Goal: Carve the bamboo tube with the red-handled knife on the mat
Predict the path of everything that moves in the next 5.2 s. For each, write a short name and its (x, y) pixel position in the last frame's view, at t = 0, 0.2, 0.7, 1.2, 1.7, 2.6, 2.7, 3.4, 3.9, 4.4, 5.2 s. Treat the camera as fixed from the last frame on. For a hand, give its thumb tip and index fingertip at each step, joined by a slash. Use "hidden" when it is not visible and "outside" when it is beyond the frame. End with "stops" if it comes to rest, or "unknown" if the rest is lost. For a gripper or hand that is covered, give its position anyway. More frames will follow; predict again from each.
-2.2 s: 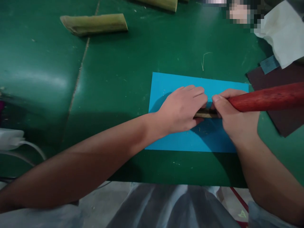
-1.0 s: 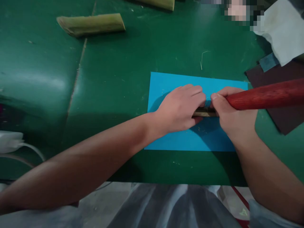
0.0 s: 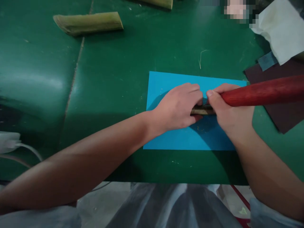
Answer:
red-handled carving knife: (254, 94) (259, 92) (257, 90) (259, 92) (268, 91) (267, 93) (270, 94) (278, 95) outside (270, 106) (271, 108)
thin dark green bamboo tube: (205, 111) (206, 111) (206, 111) (206, 111) (207, 111) (205, 107) (205, 107) (204, 106) stops
left hand: (197, 111)/(197, 110) (197, 111)/(197, 109) (196, 112)/(197, 110) (197, 112)/(196, 109) (196, 112)/(196, 108) (200, 111)/(194, 107) (200, 110)/(194, 105) (196, 108)/(198, 102) (197, 107)/(198, 102) (199, 111)/(198, 105) (197, 110)/(198, 102)
right hand: (206, 91)/(214, 101) (207, 91)/(215, 105) (205, 90)/(213, 100) (203, 91)/(215, 106) (208, 90)/(215, 103) (205, 88)/(215, 106) (211, 85)/(218, 105) (225, 86)/(225, 101) (267, 68)/(257, 94) (213, 93)/(214, 107) (220, 94)/(219, 94)

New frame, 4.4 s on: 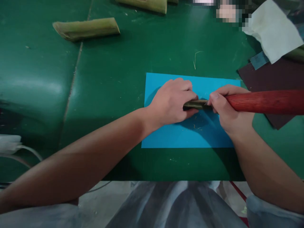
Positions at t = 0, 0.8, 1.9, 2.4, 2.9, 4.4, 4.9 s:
red-handled carving knife: (257, 102) (258, 104) (233, 100) (234, 103) (244, 101) (235, 104) (241, 100)
left hand: (195, 110)/(194, 104) (193, 109)/(194, 101) (195, 109)/(205, 84) stops
right hand: (206, 92)/(208, 105) (213, 93)/(211, 92) (198, 104)/(198, 96) (198, 103)/(197, 101) (207, 100)/(207, 103) (198, 103)/(197, 103) (202, 100)/(203, 101)

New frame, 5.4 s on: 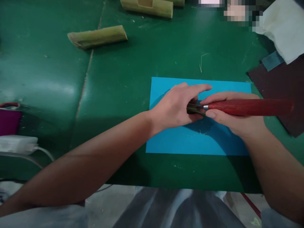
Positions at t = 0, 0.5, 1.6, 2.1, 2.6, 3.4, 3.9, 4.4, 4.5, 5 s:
red-handled carving knife: (242, 107) (242, 108) (249, 104) hidden hidden (245, 111) (245, 111) (252, 105) (249, 107) (245, 110)
thin dark green bamboo tube: (200, 110) (200, 110) (204, 112) (207, 111) (206, 113) (202, 114) (201, 113) (204, 114) (204, 115) (201, 114)
left hand: (198, 113)/(211, 89) (200, 113)/(211, 89) (197, 112)/(212, 89) (191, 113)/(214, 91) (193, 114)/(214, 92) (194, 114)/(213, 93) (197, 115)/(215, 95) stops
right hand: (200, 110)/(201, 103) (200, 111)/(200, 103) (206, 106)/(208, 101) unknown

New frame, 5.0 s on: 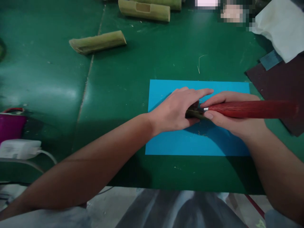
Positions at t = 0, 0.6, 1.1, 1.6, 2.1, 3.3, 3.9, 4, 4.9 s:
red-handled carving knife: (244, 110) (250, 113) (258, 112) (249, 108) (244, 110) (242, 108) (257, 108) (259, 109) (247, 109)
right hand: (201, 110)/(200, 107) (209, 104)/(208, 111) (215, 105)/(215, 113) (204, 107)/(206, 107) (201, 110)/(201, 107) (200, 109)/(199, 106) (213, 106)/(216, 112) (213, 106)/(217, 113) (204, 108)/(204, 110)

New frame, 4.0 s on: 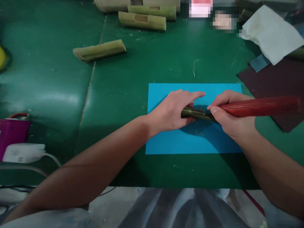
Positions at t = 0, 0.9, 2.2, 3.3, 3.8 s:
red-handled carving knife: (247, 108) (237, 108) (245, 114) (234, 109) (237, 108)
right hand: (208, 106)/(211, 113) (199, 109)/(199, 110) (203, 110)/(205, 116) (197, 110)/(196, 108) (198, 109)/(199, 105)

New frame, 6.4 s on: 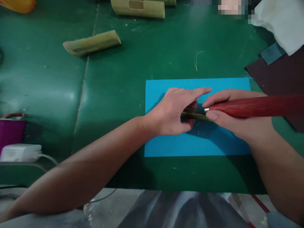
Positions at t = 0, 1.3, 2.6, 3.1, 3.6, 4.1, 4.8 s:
red-handled carving knife: (247, 107) (153, 74) (159, 100) (157, 105) (156, 103) (155, 102) (161, 106)
thin dark green bamboo tube: (201, 115) (202, 115) (196, 112) stops
left hand: (189, 118)/(211, 92) (180, 97)/(189, 83) (191, 94)/(189, 95) (190, 95)/(194, 90) (193, 97)/(188, 97) (189, 99)/(185, 110) (188, 102)/(184, 111)
right hand: (201, 111)/(200, 107) (197, 112)/(203, 103) (190, 114)/(194, 114) (190, 115)/(194, 114) (189, 115)/(195, 115) (189, 113)/(192, 114) (190, 111)/(190, 111)

